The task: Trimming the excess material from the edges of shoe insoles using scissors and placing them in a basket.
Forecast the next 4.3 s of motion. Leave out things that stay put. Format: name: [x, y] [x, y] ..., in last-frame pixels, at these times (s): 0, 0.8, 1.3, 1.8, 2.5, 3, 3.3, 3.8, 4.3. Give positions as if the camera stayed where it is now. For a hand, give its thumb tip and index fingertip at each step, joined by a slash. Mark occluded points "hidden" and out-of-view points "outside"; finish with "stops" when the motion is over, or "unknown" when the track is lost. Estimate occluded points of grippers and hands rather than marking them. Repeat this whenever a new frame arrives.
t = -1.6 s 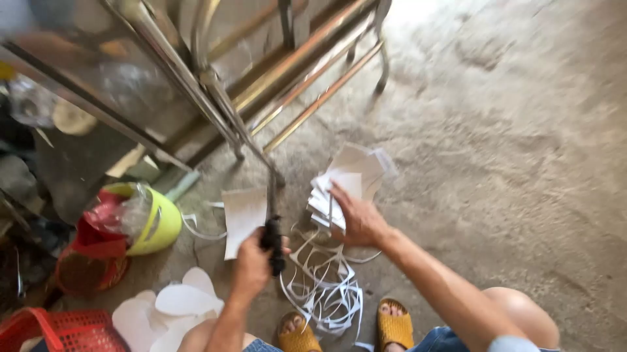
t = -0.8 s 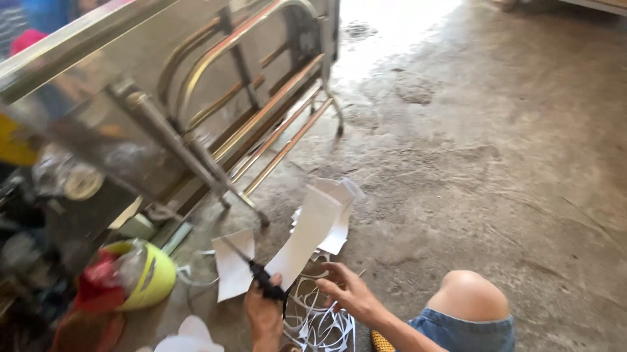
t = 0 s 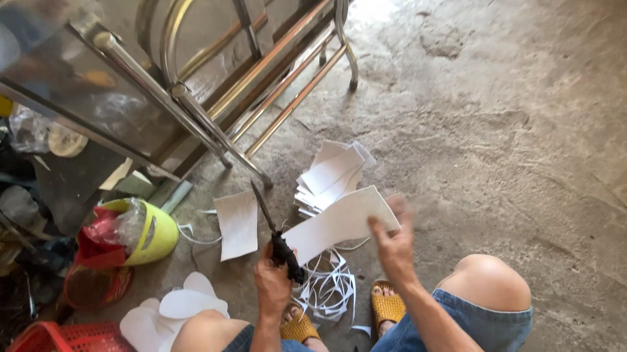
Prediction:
large black scissors: [277, 238] [263, 245] [290, 248] [298, 247] [239, 249] [296, 260] [296, 257] [302, 264] [334, 314]
white insole sheet: [335, 223] [348, 247] [350, 269] [344, 272] [311, 219] [345, 224] [339, 224] [374, 205] [399, 231]
left hand: [297, 252]/[288, 239] [286, 257]/[279, 243] [313, 261]/[301, 250] [322, 262]/[309, 248] [271, 249]/[264, 255] [325, 268]/[312, 260] [328, 266]/[313, 256] [329, 279]/[314, 268] [344, 332]/[335, 313]
right hand: [372, 218]/[391, 198] [363, 229]/[371, 214] [348, 236]/[346, 236] [340, 238]/[340, 236] [327, 258]/[325, 256] [354, 242]/[362, 220] [340, 249]/[347, 221] [353, 251]/[372, 215] [371, 271]/[397, 237]

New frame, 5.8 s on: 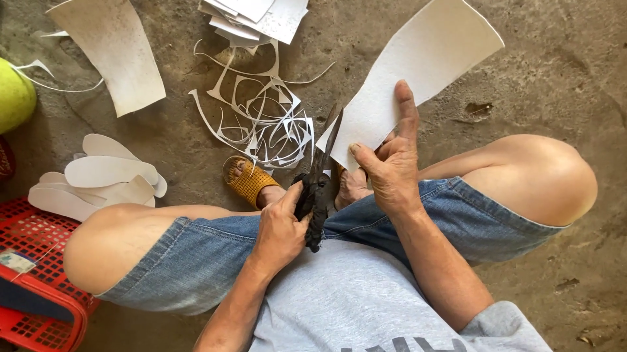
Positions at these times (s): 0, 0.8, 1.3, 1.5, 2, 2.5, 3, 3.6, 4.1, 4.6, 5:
large black scissors: [316, 179] [307, 188] [309, 188] [308, 186] [309, 181] [307, 174] [310, 181] [312, 178] [309, 174] [313, 171] [310, 167]
white insole sheet: [409, 80] [377, 89] [378, 94] [374, 97] [369, 99] [357, 95] [358, 94] [389, 100] [363, 111] [366, 113] [360, 118]
left hand: [317, 214]/[314, 182] [306, 221]/[300, 192] [307, 225]/[299, 194] [303, 218]/[295, 189] [305, 217]/[297, 191] [304, 208]/[297, 185] [313, 214]/[312, 192] [306, 212]/[299, 183] [307, 208]/[297, 179] [311, 205]/[304, 180] [310, 204]/[298, 179]
right hand: [346, 150]/[395, 82] [339, 163]/[381, 94] [333, 166]/[374, 99] [329, 173]/[364, 107] [328, 168]/[368, 106] [326, 158]/[388, 104] [371, 130]/[385, 100] [391, 119]/[375, 120] [362, 130]/[350, 134] [363, 132]/[350, 134] [355, 137]/[343, 137]

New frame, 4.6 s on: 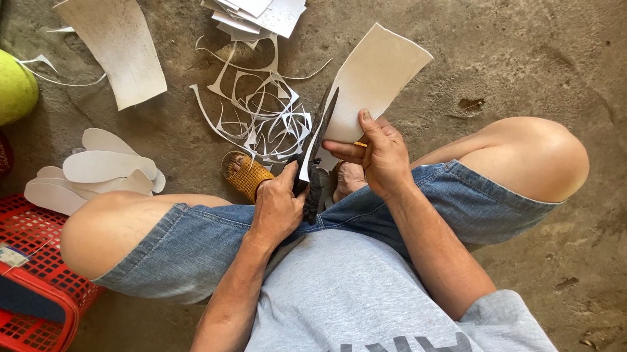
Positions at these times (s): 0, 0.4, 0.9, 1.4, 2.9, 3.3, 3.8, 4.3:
white insole sheet: [365, 93] [360, 98] [358, 100] [350, 107] [351, 121] [352, 125] [348, 133] [344, 138]
left hand: [312, 189]/[305, 164] [311, 188]/[299, 164] [311, 188]/[300, 162] [306, 186]/[297, 164] [310, 192]/[300, 178] stops
right hand: [362, 111]/[350, 115] [355, 116]/[343, 119] [352, 116]/[341, 121] [345, 122]/[334, 126] [365, 112]/[358, 123] [364, 111]/[358, 122] [359, 114]/[354, 123] [353, 119]/[349, 128]

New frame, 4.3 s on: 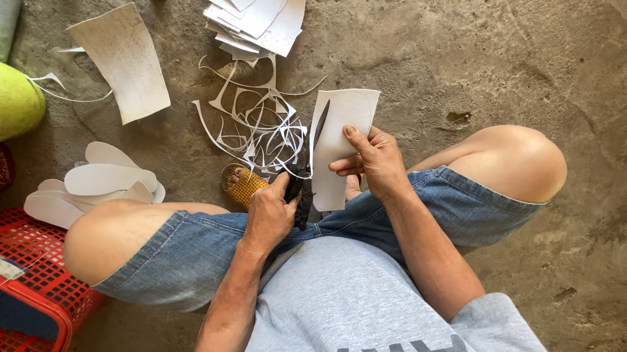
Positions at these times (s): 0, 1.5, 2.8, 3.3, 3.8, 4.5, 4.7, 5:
white insole sheet: [338, 145] [333, 148] [340, 145] [342, 144] [321, 130] [331, 148] stops
right hand: [346, 126]/[343, 136] [332, 136]/[331, 141] [345, 148]/[333, 144] [339, 146]/[328, 132] [323, 143]/[318, 132] [324, 131]/[329, 135] [323, 129]/[328, 135] [321, 135]/[329, 142]

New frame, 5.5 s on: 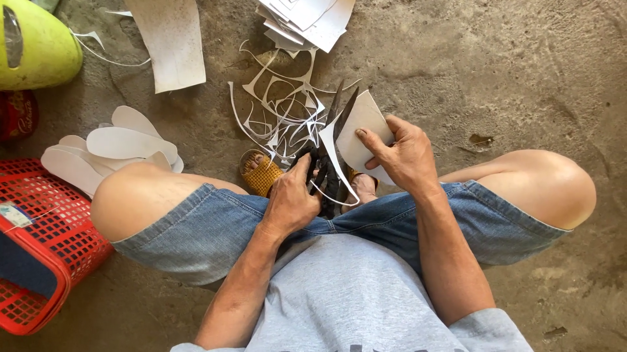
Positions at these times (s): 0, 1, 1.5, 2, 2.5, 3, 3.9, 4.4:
large black scissors: [326, 150] [326, 158] [325, 158] [309, 152] [322, 143] [319, 142] [325, 142] [325, 143]
white insole sheet: [368, 140] [372, 141] [373, 143] [332, 91] [420, 127] [414, 131] [425, 122] [425, 120]
left hand: [325, 186]/[315, 155] [320, 194]/[318, 161] [322, 191]/[317, 164] [324, 183]/[327, 169] [326, 188]/[326, 158] [326, 174]/[314, 145] [323, 177]/[318, 156] [322, 176]/[312, 153]
right hand: [359, 132]/[373, 146] [365, 141]/[383, 143] [366, 141]/[385, 133] [347, 134]/[333, 130] [362, 130]/[358, 126] [347, 135]/[342, 128] [356, 129]/[350, 123] [354, 130]/[356, 123]

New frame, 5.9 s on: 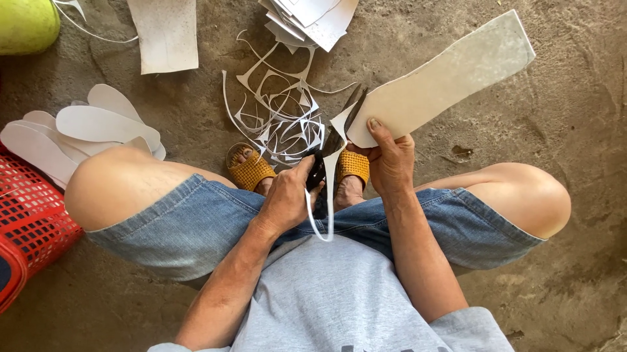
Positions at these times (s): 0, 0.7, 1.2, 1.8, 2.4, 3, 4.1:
white insole sheet: [441, 81] [428, 75] [420, 78] [409, 79] [403, 78] [389, 85] [386, 90]
right hand: [370, 122]/[372, 115] [365, 124]/[370, 117] [360, 127]/[366, 118] [352, 131]/[358, 121] [384, 130]/[421, 78] [379, 137]/[415, 82] [372, 130]/[405, 87]

